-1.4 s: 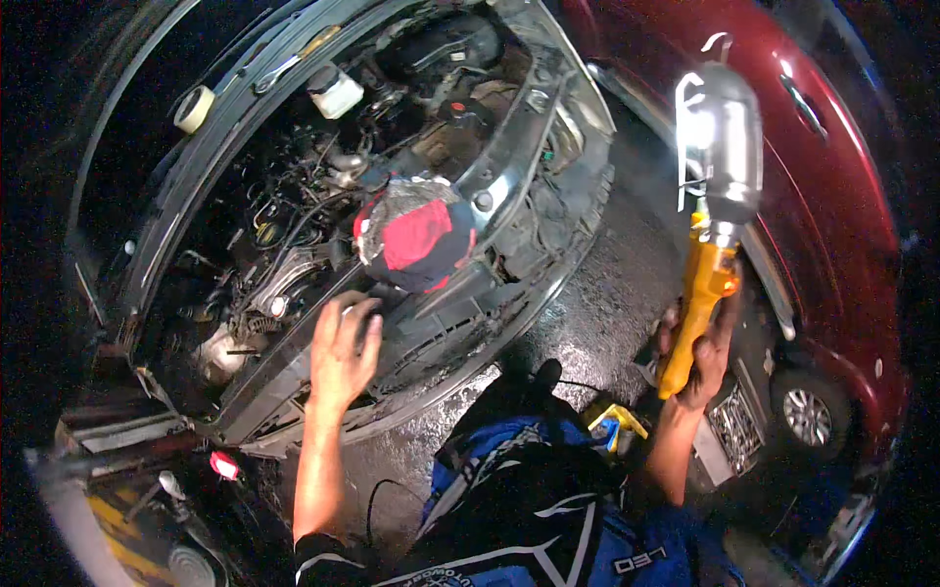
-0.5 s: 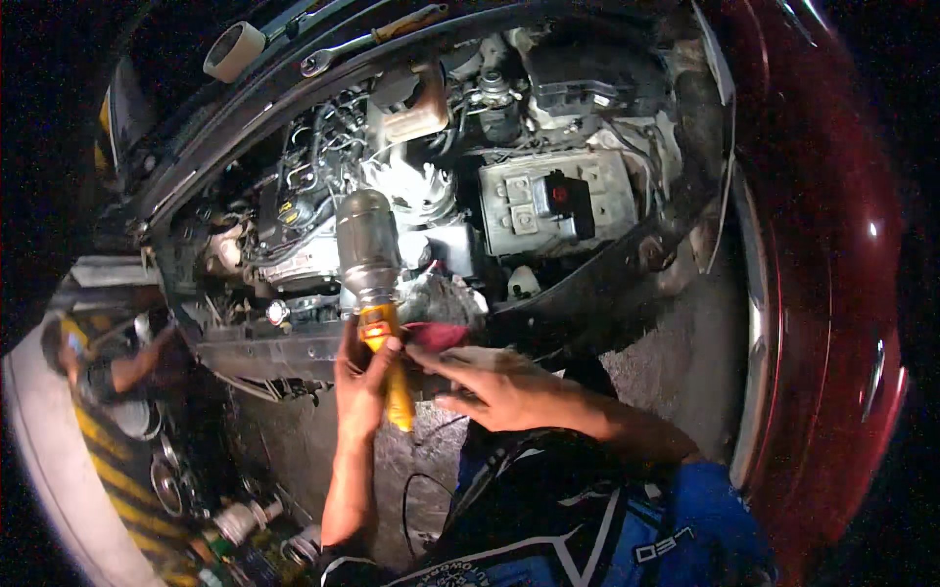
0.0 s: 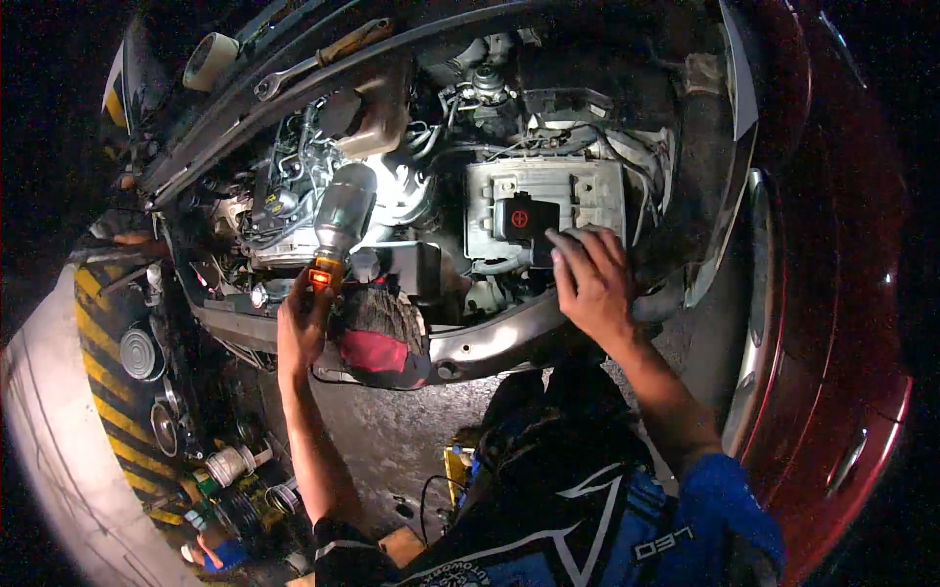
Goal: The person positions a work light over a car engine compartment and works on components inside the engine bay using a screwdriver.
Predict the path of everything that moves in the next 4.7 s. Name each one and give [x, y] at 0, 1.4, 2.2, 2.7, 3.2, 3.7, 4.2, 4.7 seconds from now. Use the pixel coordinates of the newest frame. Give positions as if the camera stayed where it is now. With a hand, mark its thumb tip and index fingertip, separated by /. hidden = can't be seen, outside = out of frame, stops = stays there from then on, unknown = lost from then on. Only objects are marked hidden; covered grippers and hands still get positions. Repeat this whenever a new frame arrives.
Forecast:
work light with yellow handle and metal shade: [332, 252] [329, 273] stops
long screwdriver with amber handle: hidden hidden hidden hidden [108, 288] [125, 234] [101, 254] [184, 240]
left hand: [328, 289]/[318, 270] [356, 310]/[326, 299] [498, 468]/[499, 464] [425, 445]/[428, 439] [189, 345]/[189, 335] [147, 216]/[147, 210] [148, 211]/[152, 204] [142, 222]/[150, 212]
right hand: [559, 257]/[555, 234] [556, 250]/[555, 237] [532, 312]/[540, 275] [359, 372]/[350, 356] [153, 277]/[154, 261] [155, 204]/[152, 193] [138, 212]/[140, 188] [314, 365]/[345, 322]

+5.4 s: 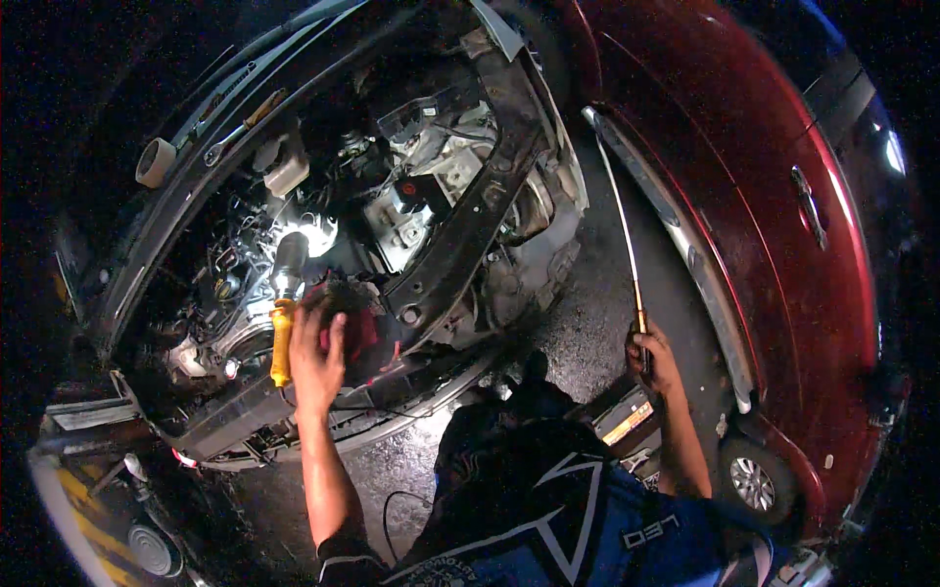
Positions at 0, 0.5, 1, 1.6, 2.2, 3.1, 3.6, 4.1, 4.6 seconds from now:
work light with yellow handle and metal shade: [286, 298] [286, 298] [286, 298] [281, 311] [295, 248] [303, 274] [310, 236] [312, 220] [312, 220]
long screwdriver with amber handle: [630, 260] [572, 262] [475, 199] [441, 216] [442, 204] [438, 212] [439, 208] stops
left hand: [336, 322]/[321, 306] [365, 301]/[333, 276] [337, 290]/[320, 291] [287, 348]/[260, 330] [277, 285]/[265, 256] [286, 319]/[279, 304] [301, 298]/[283, 300] [305, 308]/[292, 322] [309, 306]/[291, 320]
right hand: [637, 334]/[637, 327] [626, 317]/[619, 312] [559, 222]/[553, 219] [513, 220]/[502, 216] [494, 208]/[490, 214] [484, 213]/[485, 224] [483, 206]/[488, 217] stops

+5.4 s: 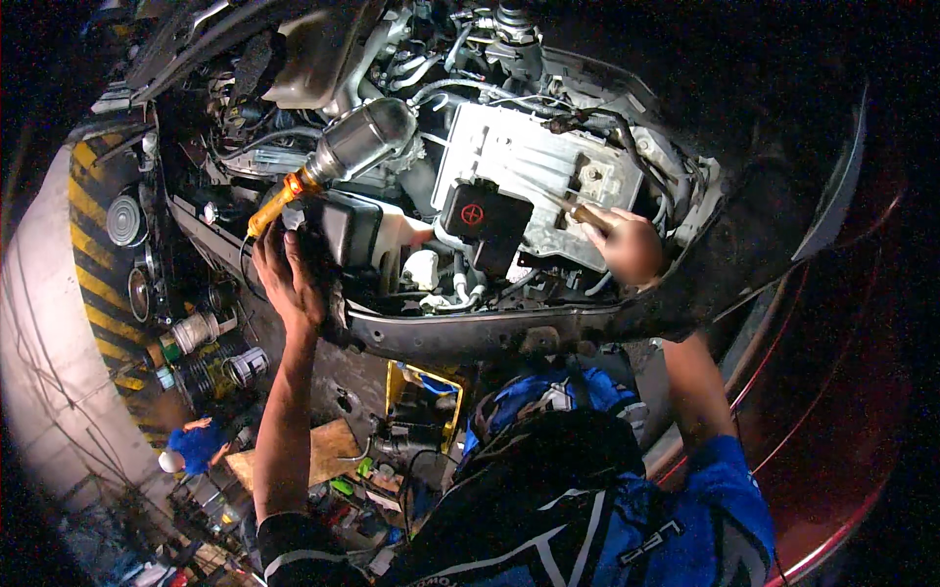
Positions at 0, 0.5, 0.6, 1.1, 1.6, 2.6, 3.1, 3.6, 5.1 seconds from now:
long screwdriver with amber handle: [535, 186] [531, 190] [531, 188] [540, 191] [529, 196] [531, 191] [541, 191] [523, 195] [539, 167]
left hand: [291, 237]/[274, 225] [289, 238]/[276, 223] [288, 241]/[274, 225] [293, 238]/[279, 223] [291, 238]/[278, 221] [293, 236]/[271, 217] [437, 171]/[449, 173] [418, 153]/[384, 157] [425, 153]/[407, 159]
right hand: [593, 225]/[594, 209] [601, 228]/[595, 234] [610, 219]/[599, 227] [619, 216]/[589, 225] [598, 233]/[577, 237] [601, 236]/[588, 225] [610, 237]/[596, 229] [594, 235]/[582, 226] [629, 193]/[626, 205]

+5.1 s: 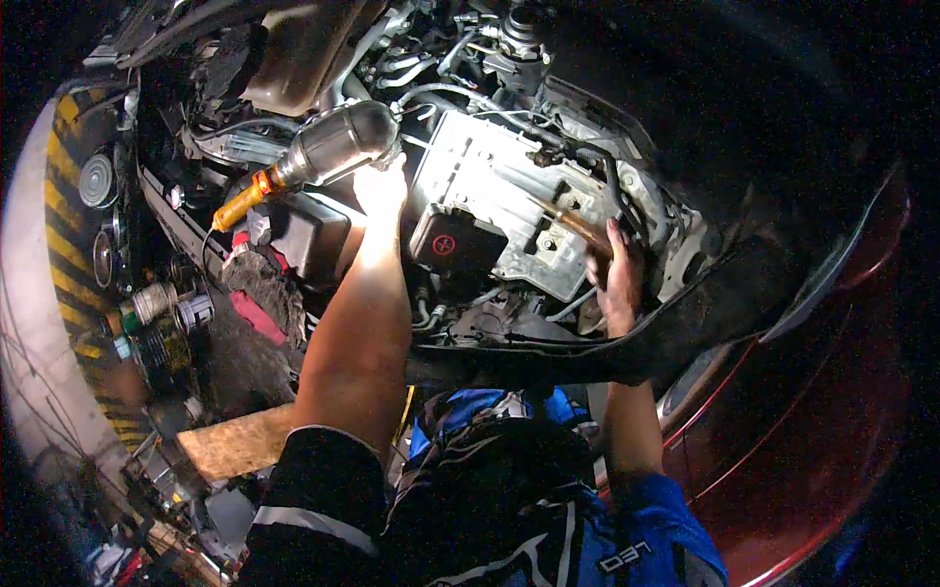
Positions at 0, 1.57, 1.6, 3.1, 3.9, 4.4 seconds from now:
right hand: [606, 226]/[600, 238] [591, 244]/[594, 235] [591, 244]/[596, 234] [600, 244]/[588, 244] [590, 253]/[586, 241] [584, 265]/[585, 246]

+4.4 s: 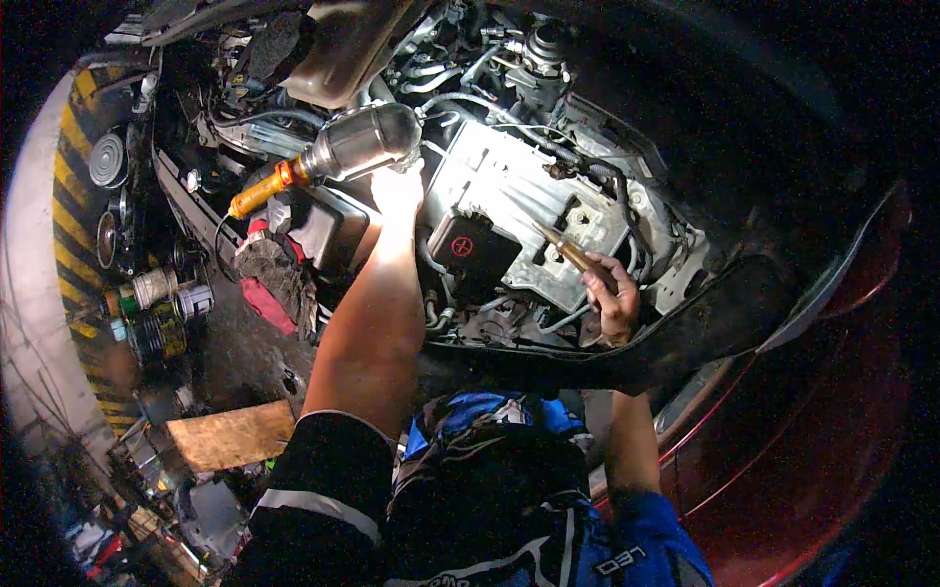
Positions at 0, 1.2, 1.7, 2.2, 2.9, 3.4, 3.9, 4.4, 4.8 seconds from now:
long screwdriver with amber handle: [523, 211] [522, 212] [522, 213] [523, 213] [523, 212] [521, 211] [517, 216] [511, 223] [505, 235]
right hand: [589, 276]/[591, 258] [594, 278]/[591, 261] [594, 276]/[591, 260] [596, 277]/[591, 261] [595, 276]/[591, 259] [583, 273]/[587, 259] [572, 278]/[575, 259] [562, 283]/[567, 257] [556, 289]/[563, 256]

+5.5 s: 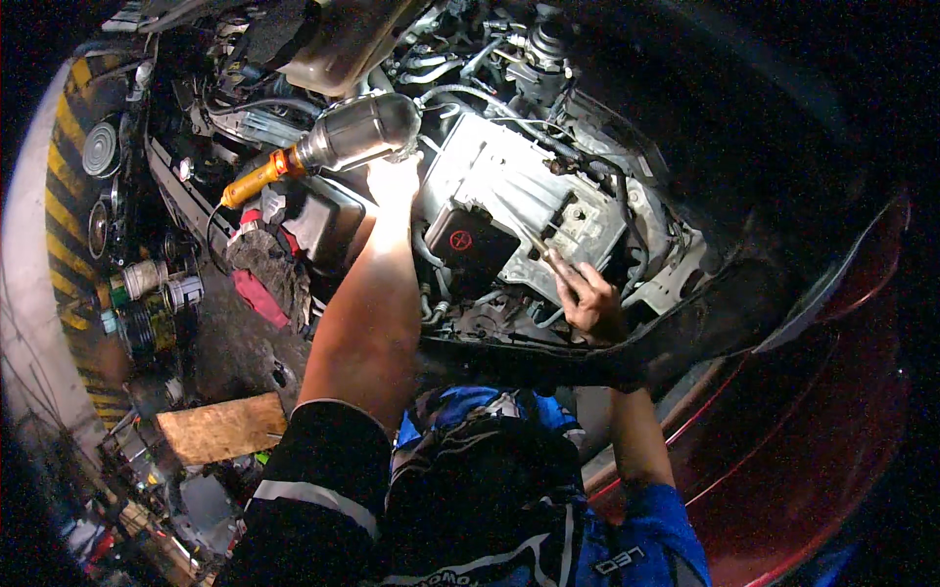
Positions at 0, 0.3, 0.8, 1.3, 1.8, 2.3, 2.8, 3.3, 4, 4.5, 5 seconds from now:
work light with yellow handle and metal shade: [297, 156] [297, 156] [297, 156] [297, 156] [322, 136] [266, 129] [232, 159] [247, 158] [241, 156] stops
long screwdriver with amber handle: [511, 219] [513, 231] [539, 261] [564, 339] [588, 428] [587, 394] [448, 279] [421, 224] [384, 207] [452, 184] [421, 191]
left hand: [424, 155]/[380, 143] [409, 162]/[385, 153] [418, 162]/[409, 169] [404, 173]/[419, 178] [303, 136]/[312, 140] [227, 141]/[235, 141] [226, 185]/[204, 172] [241, 183]/[215, 160] [236, 179]/[210, 161] stops
right hand: [562, 281]/[559, 256] [566, 300]/[568, 272] [588, 374]/[592, 365] [597, 407]/[606, 387] [639, 507]/[656, 487] [606, 543]/[642, 507] [501, 448]/[534, 404] [466, 336]/[489, 298] [401, 323]/[370, 256] [488, 261]/[499, 226] [433, 261]/[440, 219]

